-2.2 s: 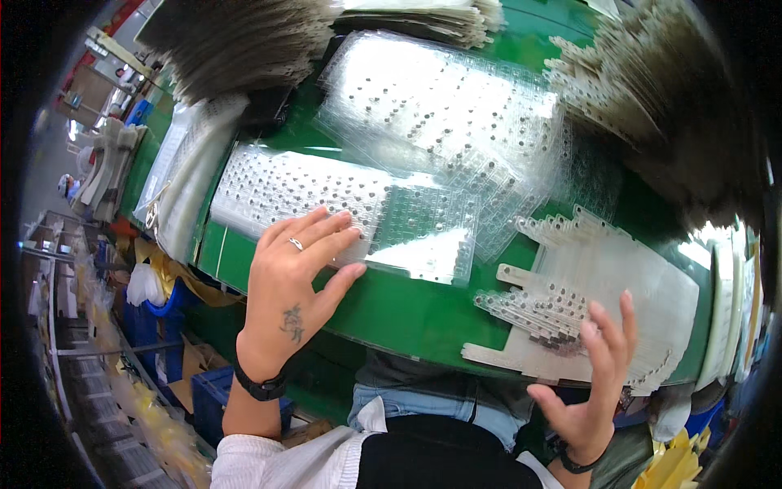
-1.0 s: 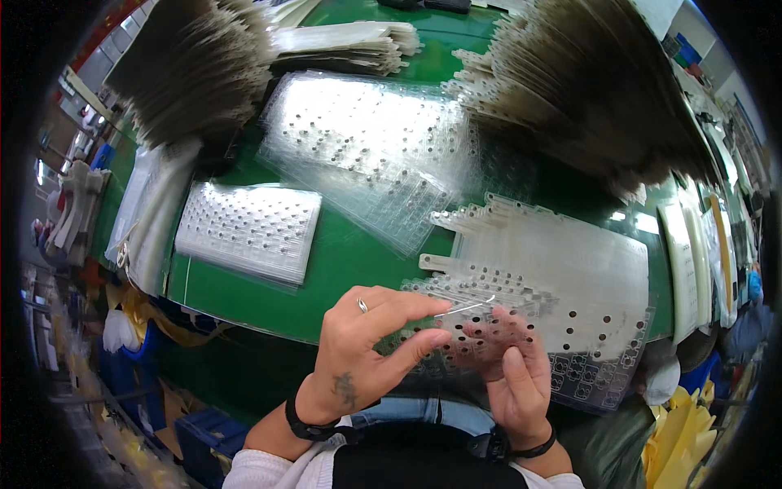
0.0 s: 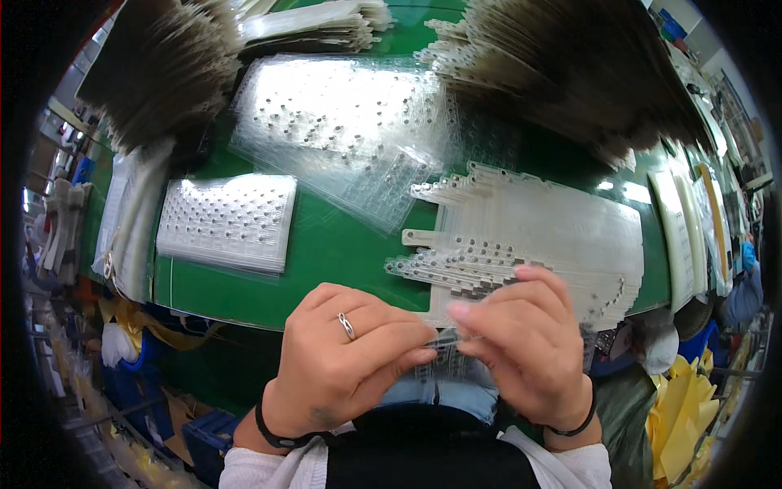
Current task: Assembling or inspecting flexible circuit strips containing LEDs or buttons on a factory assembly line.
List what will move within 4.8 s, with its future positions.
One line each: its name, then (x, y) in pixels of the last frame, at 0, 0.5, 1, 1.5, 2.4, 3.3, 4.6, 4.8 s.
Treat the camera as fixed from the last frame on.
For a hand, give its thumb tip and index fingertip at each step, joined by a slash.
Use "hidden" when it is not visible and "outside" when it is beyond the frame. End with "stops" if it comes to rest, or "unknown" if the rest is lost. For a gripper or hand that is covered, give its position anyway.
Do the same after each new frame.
clear sheet of metal dome buttons: (489, 355) (461, 353) (449, 364) (441, 373) (448, 354) (453, 322) (415, 361) (404, 364)
narrow clear dome-button strip: hidden hidden hidden hidden hidden hidden (355, 256) (339, 287)
left hand: (428, 354)/(419, 336) (415, 354)/(409, 341) (410, 344)/(403, 339) (415, 348)/(409, 345) (417, 348)/(413, 344) (394, 308)/(388, 303) (414, 341)/(391, 326) (398, 345)/(383, 316)
right hand: (473, 347)/(458, 306) (482, 346)/(482, 288) (478, 344)/(486, 279) (483, 337)/(493, 276) (468, 361)/(480, 305) (486, 419)/(474, 401) (420, 345)/(363, 300) (415, 355)/(363, 317)

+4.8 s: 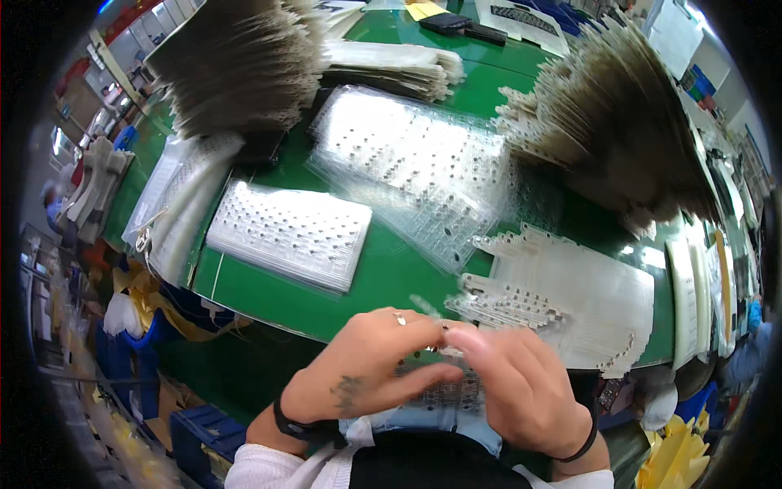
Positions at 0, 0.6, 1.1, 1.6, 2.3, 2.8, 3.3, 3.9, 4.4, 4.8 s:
clear sheet of metal dome buttons: (440, 389) (358, 228) stops
narrow clear dome-button strip: (428, 308) (474, 337) (499, 352) (491, 357) (470, 357) (471, 358) (469, 359) (467, 355) (496, 354) (492, 279)
narrow clear dome-button strip: hidden (584, 279) (560, 280) (558, 280) (542, 274) (540, 271) (536, 276) hidden hidden hidden
translucent flexible circuit sheet: (562, 339) (562, 339) (562, 339) (562, 339) (562, 339) (562, 339) (562, 339) (562, 339) (551, 340) (542, 331)
left hand: (455, 365)/(446, 339) (302, 192)/(308, 159) (460, 353)/(460, 324) (453, 355)/(446, 349) (431, 361)/(424, 358) (431, 362)/(424, 359) unknown
right hand: (473, 373)/(458, 332) (539, 366)/(591, 305) (536, 359)/(573, 302) (518, 369)/(565, 309) (498, 372)/(563, 305) (502, 369)/(559, 304) (498, 370)/(539, 304) (495, 354)/(531, 298) (507, 367)/(543, 311) (560, 355)/(590, 297)

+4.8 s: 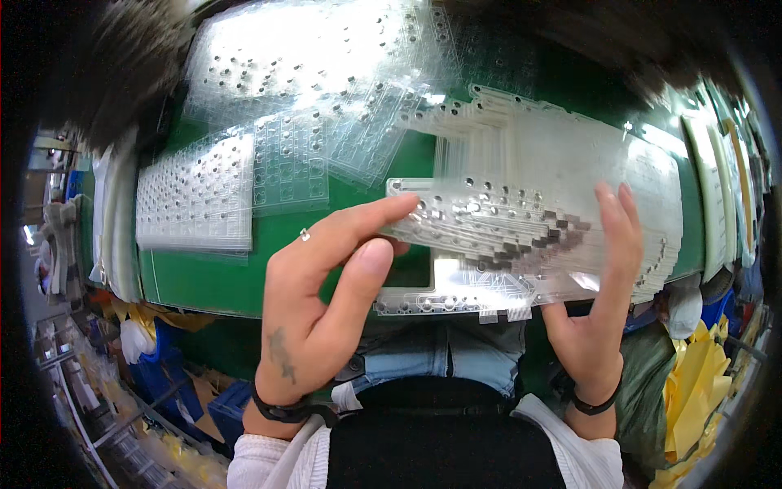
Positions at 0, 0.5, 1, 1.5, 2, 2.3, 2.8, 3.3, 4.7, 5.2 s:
narrow clear dome-button strip: hidden hidden (444, 305) (400, 286) (414, 313) (439, 329) (441, 341) (444, 310) (441, 305) (438, 300)
narrow clear dome-button strip: hidden hidden hidden hidden hidden (499, 235) hidden hidden (532, 180) hidden
translucent flexible circuit sheet: (538, 242) (552, 189) stops
left hand: (382, 247)/(402, 202) (398, 320)/(383, 289) (397, 291)/(396, 264) (330, 307)/(319, 302) (341, 326)/(327, 317) (385, 343)/(376, 333) (389, 343)/(379, 332) (388, 311)/(373, 307) unknown
right hand: (567, 277)/(602, 196) (506, 269)/(575, 155) (554, 399)/(526, 264) (448, 330)/(490, 240) (465, 325)/(482, 260) (488, 327)/(516, 248) (491, 328)/(509, 255) (488, 311)/(537, 233) (489, 312)/(531, 216) (480, 321)/(536, 225)

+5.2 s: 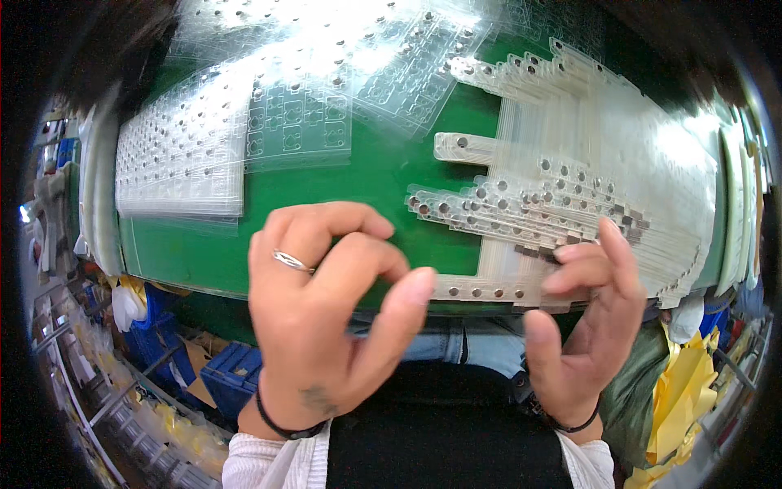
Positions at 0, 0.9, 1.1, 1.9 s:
narrow clear dome-button strip: (477, 292) (453, 288) hidden hidden
translucent flexible circuit sheet: (586, 263) (601, 243) (621, 218) (668, 174)
left hand: (406, 296)/(377, 286) (294, 217)/(318, 177) (326, 186)/(342, 133) (320, 209)/(292, 119)
right hand: (516, 316)/(597, 215) (561, 273)/(595, 182) (552, 257)/(598, 171) (474, 326)/(563, 198)

